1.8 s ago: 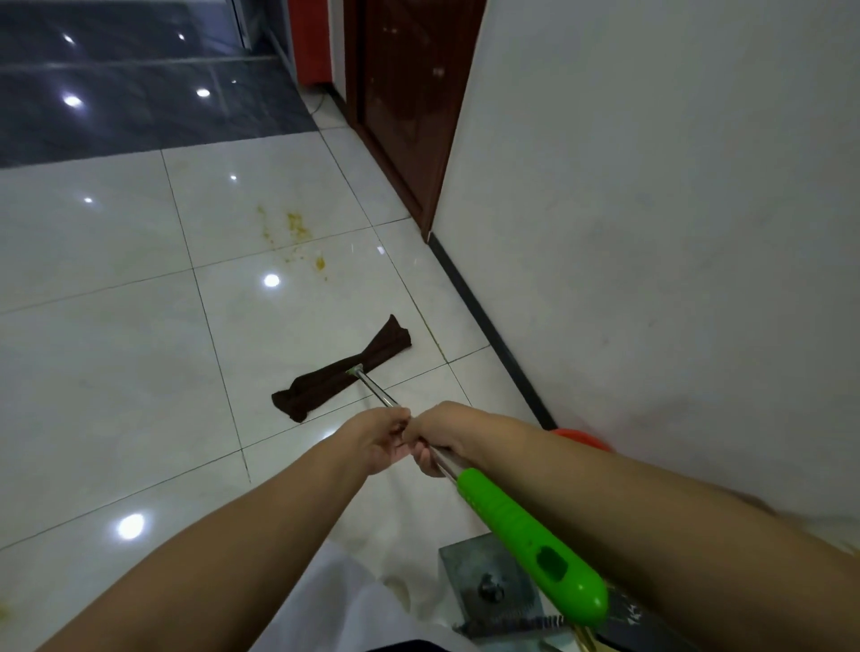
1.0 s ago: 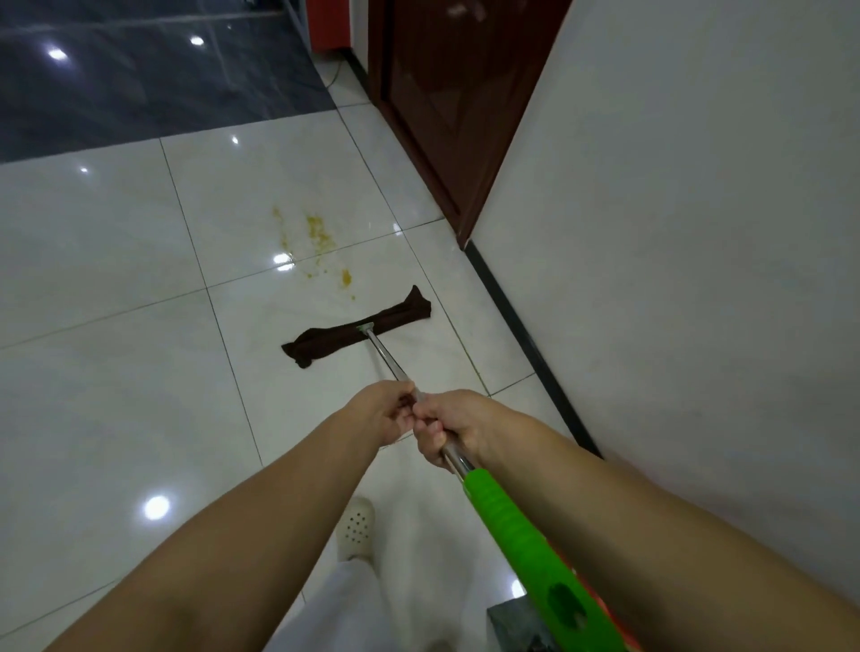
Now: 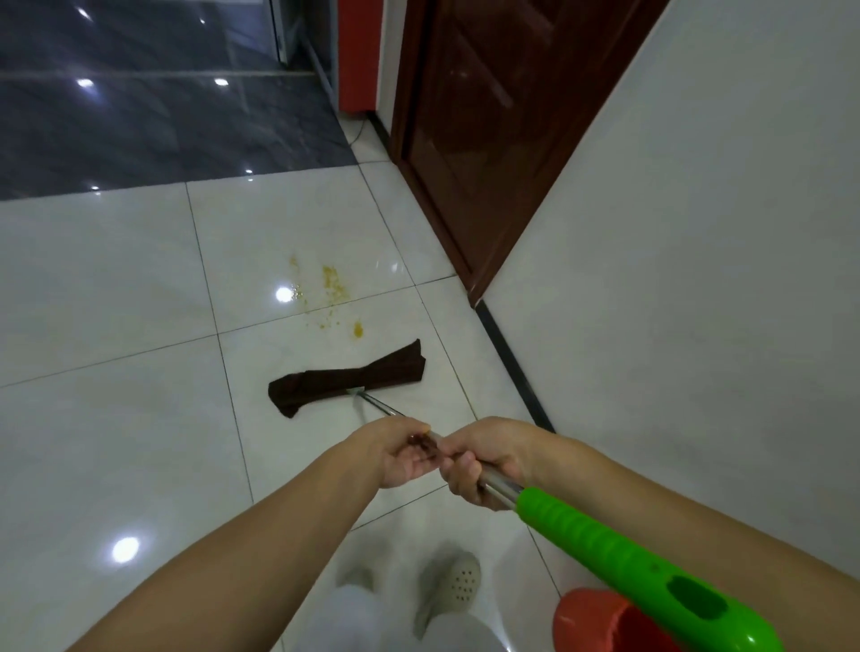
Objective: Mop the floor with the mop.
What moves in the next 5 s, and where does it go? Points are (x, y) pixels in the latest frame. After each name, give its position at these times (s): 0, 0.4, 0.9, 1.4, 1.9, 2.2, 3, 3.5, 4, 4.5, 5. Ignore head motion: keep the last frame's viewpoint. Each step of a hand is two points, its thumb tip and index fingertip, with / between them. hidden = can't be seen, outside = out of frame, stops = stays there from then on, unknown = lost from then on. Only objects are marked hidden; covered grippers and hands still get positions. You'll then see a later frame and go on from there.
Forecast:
flat mop with green grip and brown cloth head: (400, 417) (418, 368) (407, 285) (443, 291) (504, 298) (507, 301) (507, 280) (545, 270) (475, 214) (396, 173) (375, 157)
left hand: (429, 438)/(433, 439) (427, 383)/(432, 384) (413, 301)/(419, 301) (450, 307)/(461, 306) (518, 319)/(533, 323) (520, 322)/(534, 324) (502, 300)/(513, 302) (548, 300)/(557, 295) (481, 243)/(488, 239) (402, 200)/(406, 197) (382, 181)/(384, 177)
right hand: (440, 460)/(448, 461) (440, 396)/(446, 395) (430, 308)/(422, 298) (473, 312)/(458, 307) (553, 314)/(533, 306) (560, 328)/(535, 316) (534, 293)/(543, 287) (586, 280)/(606, 266) (501, 213)/(515, 202) (412, 182)/(409, 166) (387, 163)/(389, 146)

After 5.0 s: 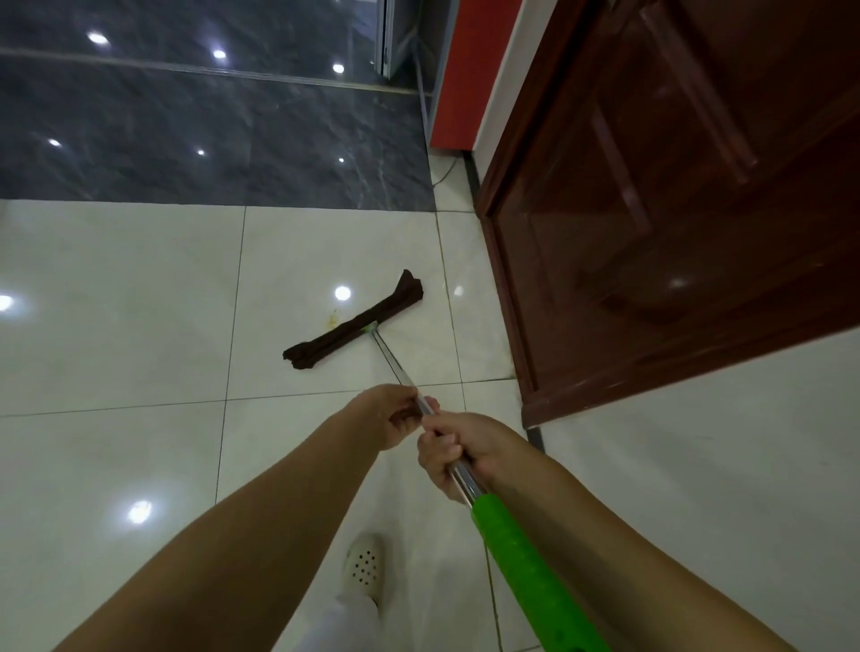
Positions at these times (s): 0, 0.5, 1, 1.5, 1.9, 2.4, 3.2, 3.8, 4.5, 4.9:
flat mop with green grip and brown cloth head: (407, 383) (427, 435) (402, 417) (380, 356) (376, 311) (406, 390) outside outside outside (292, 566)
left hand: (416, 395)/(420, 398) (453, 452)/(459, 461) (422, 427)/(421, 439) (393, 372)/(393, 379) (387, 325)/(392, 330) (413, 398)/(423, 407) outside outside outside (310, 554)/(321, 553)
right hand: (415, 430)/(425, 405) (460, 492)/(479, 495) (419, 466)/(425, 457) (381, 394)/(387, 391) (382, 339)/(393, 326) (418, 426)/(418, 406) outside outside outside outside

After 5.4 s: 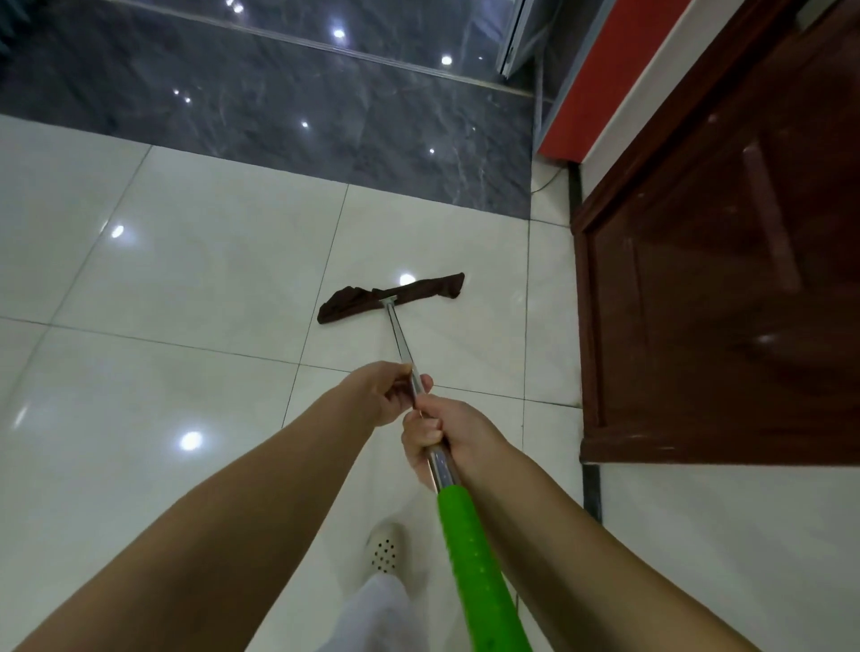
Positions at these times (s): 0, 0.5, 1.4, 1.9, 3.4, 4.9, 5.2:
flat mop with green grip and brown cloth head: (407, 362) (483, 348) (608, 257) (538, 175) (410, 157) (80, 363) outside
left hand: (413, 371)/(419, 380) (488, 362)/(495, 372) (588, 280)/(596, 280) (528, 204)/(537, 202) (419, 178)/(424, 160) (122, 366)/(103, 354) outside
right hand: (407, 403)/(418, 385) (508, 385)/(511, 368) (646, 276)/(676, 262) (576, 181)/(597, 162) (454, 135)/(436, 125) (110, 324)/(96, 294) outside

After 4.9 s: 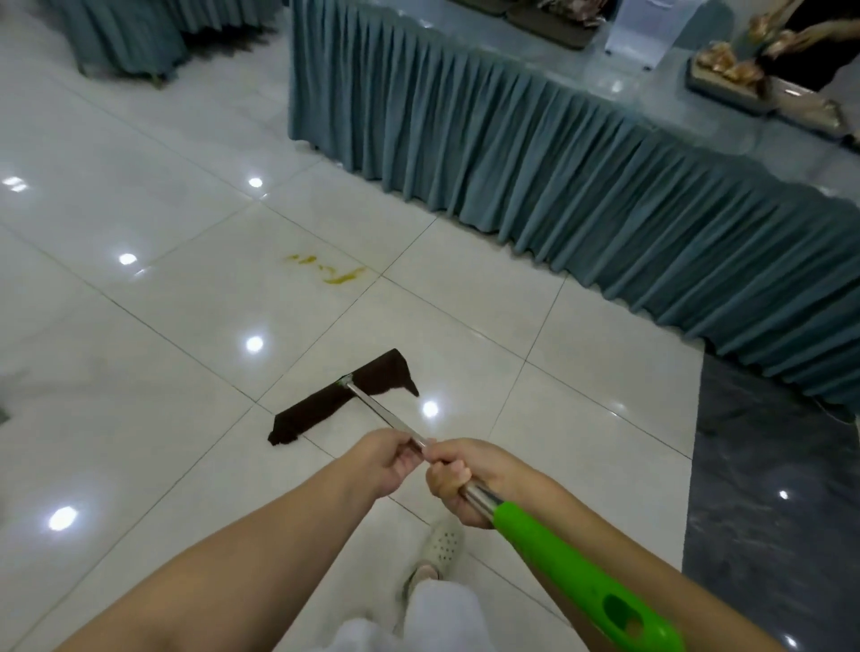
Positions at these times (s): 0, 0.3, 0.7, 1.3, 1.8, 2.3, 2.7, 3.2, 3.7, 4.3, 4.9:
flat mop with green grip and brown cloth head: (406, 432) (405, 356) (421, 272) (392, 187) (388, 137) (438, 148) (478, 162) (481, 147) (441, 125) (390, 101) (413, 113)
left hand: (408, 445)/(414, 441) (408, 376)/(412, 368) (420, 292)/(427, 287) (394, 209)/(400, 202) (396, 160)/(401, 153) (450, 173)/(454, 163) (490, 170)/(496, 163) (482, 171)/(488, 167) (447, 147)/(454, 149) (394, 124)/(400, 122) (412, 132)/(417, 133)
right hand: (421, 458)/(439, 460) (418, 371)/(426, 371) (435, 277)/(447, 272) (400, 184)/(406, 178) (396, 131)/(400, 127) (457, 139)/(457, 143) unknown

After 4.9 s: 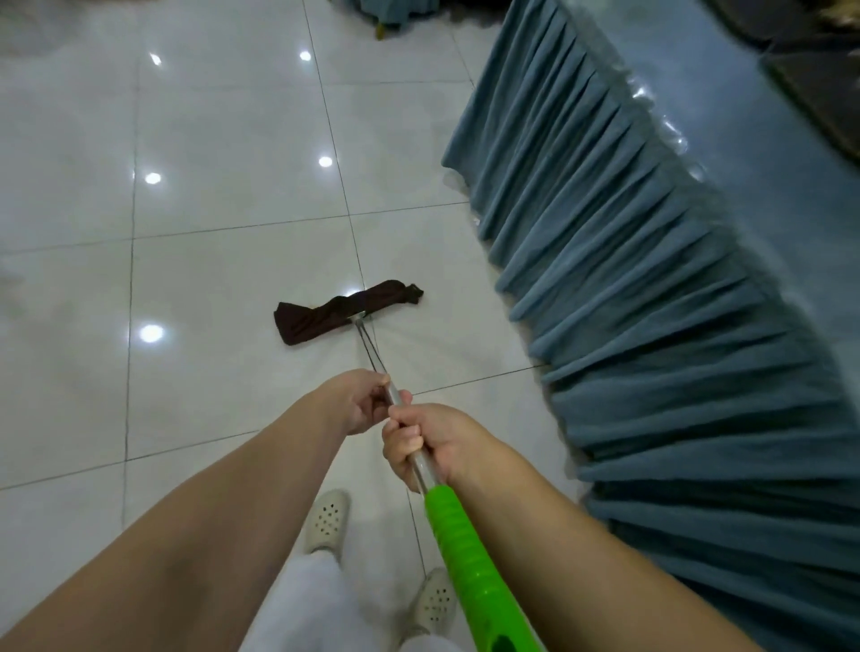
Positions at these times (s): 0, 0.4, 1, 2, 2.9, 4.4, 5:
flat mop with green grip and brown cloth head: (383, 374) (485, 496) (609, 604) (423, 367) (422, 290) (419, 287) (320, 197)
left hand: (390, 384)/(397, 391) (486, 497)/(501, 509) (610, 603)/(631, 622) (436, 385)/(440, 390) (420, 305)/(430, 315) (422, 302)/(432, 304) (332, 218)/(342, 219)
right hand: (383, 419)/(401, 398) (526, 565)/(522, 521) outside (449, 405)/(459, 392) (422, 316)/(443, 292) (454, 304)/(465, 277) (339, 209)/(341, 187)

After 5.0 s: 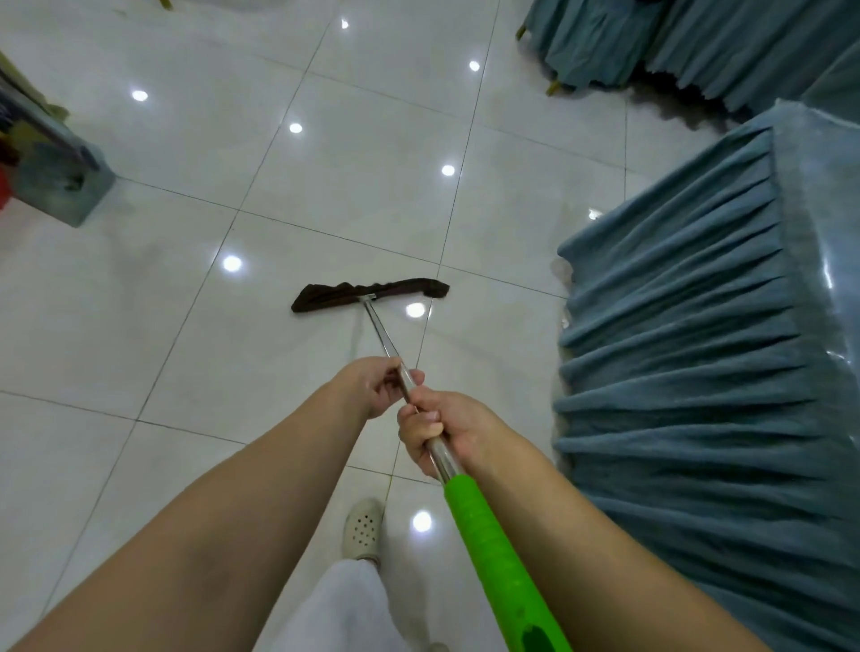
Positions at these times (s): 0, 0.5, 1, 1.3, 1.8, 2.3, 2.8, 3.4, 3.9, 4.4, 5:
flat mop with green grip and brown cloth head: (394, 356) (403, 335) (455, 419) (461, 497) (510, 546) (596, 517) (653, 499) (685, 529) (635, 498) (570, 456) (396, 305)
left hand: (401, 363)/(410, 374) (405, 345)/(414, 354) (443, 414)/(459, 426) (442, 479)/(465, 494) (480, 521)/(502, 544) (561, 490)/(586, 514) (610, 465)/(647, 502) (640, 491)/(663, 516) (639, 497)/(662, 511) (561, 454)/(575, 453) (403, 318)/(415, 312)
right hand: (403, 404)/(418, 378) (410, 379)/(421, 349) (475, 455)/(501, 459) (492, 544)/(520, 550) (547, 589)/(579, 597) (646, 558)/(685, 581) (712, 539)/(764, 558) (762, 578)/(811, 598) unknown

